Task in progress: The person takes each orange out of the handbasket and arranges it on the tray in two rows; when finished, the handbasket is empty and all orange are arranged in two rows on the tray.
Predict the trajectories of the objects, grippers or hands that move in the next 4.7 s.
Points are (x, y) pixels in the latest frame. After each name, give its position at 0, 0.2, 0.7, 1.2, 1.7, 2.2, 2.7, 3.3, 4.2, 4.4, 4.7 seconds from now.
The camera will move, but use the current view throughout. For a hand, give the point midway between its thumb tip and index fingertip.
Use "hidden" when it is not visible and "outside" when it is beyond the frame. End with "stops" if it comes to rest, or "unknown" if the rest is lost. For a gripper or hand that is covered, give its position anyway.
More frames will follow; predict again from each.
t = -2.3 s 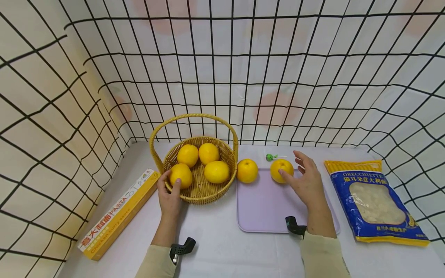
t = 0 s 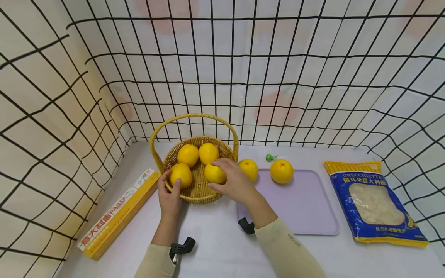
right hand: (213, 174) (210, 173) (209, 166) (207, 166) (207, 169) stops

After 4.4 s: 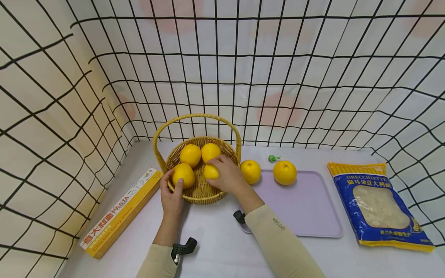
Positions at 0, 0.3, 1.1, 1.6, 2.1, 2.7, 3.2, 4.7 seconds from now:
orange: (215, 172) (214, 172) (211, 170) (217, 170) (227, 170) (241, 169) (250, 170) (289, 162)
right hand: (210, 171) (209, 172) (209, 168) (215, 168) (225, 168) (239, 168) (250, 169) (293, 156)

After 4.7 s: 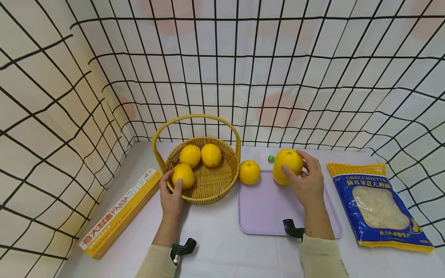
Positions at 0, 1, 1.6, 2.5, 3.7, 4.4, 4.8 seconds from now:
orange: (289, 163) (318, 165) (320, 172) (316, 175) stops
right hand: (292, 157) (326, 157) (327, 164) (322, 167) stops

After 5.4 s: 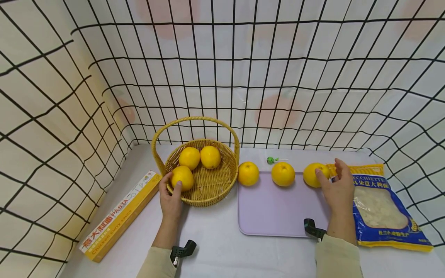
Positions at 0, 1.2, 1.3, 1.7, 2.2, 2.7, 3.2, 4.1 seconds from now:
right hand: (329, 162) (279, 162) (273, 164) (246, 175) (221, 184) (201, 176) (188, 171) (186, 171)

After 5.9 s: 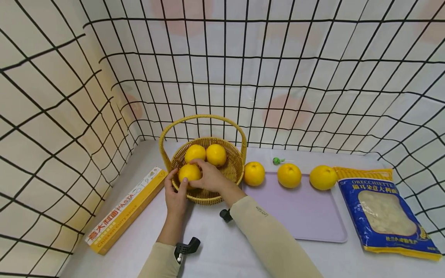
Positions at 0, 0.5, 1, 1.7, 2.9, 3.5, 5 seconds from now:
orange: (191, 175) (194, 171) (205, 164) (225, 177) (258, 191) (259, 195) (257, 208)
right hand: (192, 173) (196, 169) (208, 163) (229, 177) (261, 188) (261, 192) (256, 205)

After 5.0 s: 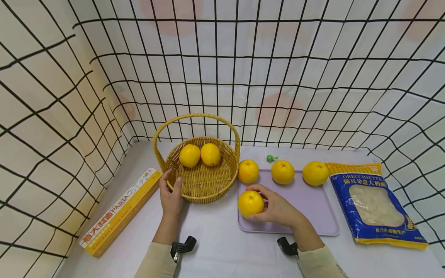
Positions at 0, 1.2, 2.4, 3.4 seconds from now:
orange: (251, 205) (249, 215) stops
right hand: (250, 202) (249, 213) (249, 209) (248, 182)

